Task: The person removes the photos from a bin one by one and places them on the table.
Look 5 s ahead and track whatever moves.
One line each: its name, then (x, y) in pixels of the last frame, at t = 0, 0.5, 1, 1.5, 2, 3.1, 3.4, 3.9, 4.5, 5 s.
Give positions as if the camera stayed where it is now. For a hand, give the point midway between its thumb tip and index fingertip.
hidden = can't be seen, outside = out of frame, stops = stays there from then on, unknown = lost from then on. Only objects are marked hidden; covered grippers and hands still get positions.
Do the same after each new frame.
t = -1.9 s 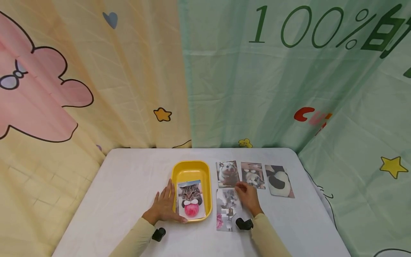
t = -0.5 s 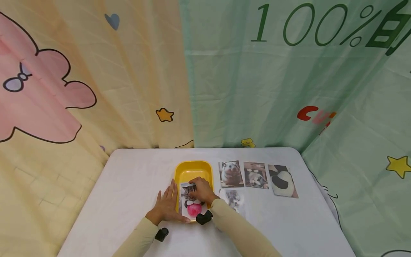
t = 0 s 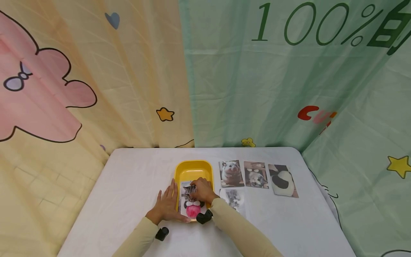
photo of tabby cat with pink ball: (192, 199) (192, 200) (192, 200) (200, 194) (214, 191) (262, 209) (261, 212) stops
right hand: (188, 192) (190, 184) (195, 186) (205, 179) (222, 176) (264, 191) (264, 196) (264, 190) (230, 181) (198, 179)

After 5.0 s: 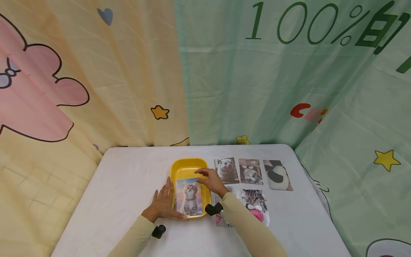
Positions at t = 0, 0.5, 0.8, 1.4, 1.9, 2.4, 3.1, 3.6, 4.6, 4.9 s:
photo of kitten against pastel sky: (189, 197) (188, 197) (187, 197) (187, 197) (189, 195) (194, 191) (215, 188) (240, 189) (285, 213) (284, 214)
right hand: (194, 177) (184, 185) (184, 186) (187, 184) (187, 180) (197, 174) (220, 171) (244, 171) (286, 192) (285, 195)

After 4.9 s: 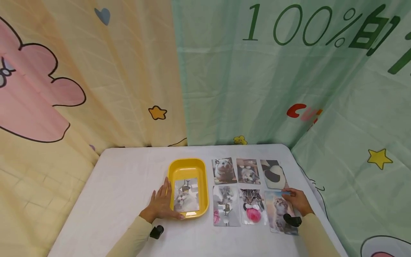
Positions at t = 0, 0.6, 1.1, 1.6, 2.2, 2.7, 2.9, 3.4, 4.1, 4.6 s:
photo of pale cat with headwear: (187, 195) (187, 195) (187, 195) (187, 195) (187, 195) (186, 195) (186, 195) (184, 199) (185, 197) (195, 192)
right hand: (282, 194) (275, 182) (242, 173) (214, 170) (192, 175) (183, 181) (183, 183) (182, 187) (183, 184) (194, 177)

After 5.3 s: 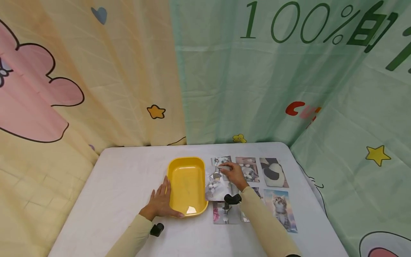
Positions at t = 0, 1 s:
photo of pale cat with headwear: (218, 184) (288, 193)
right hand: (218, 169) (288, 178)

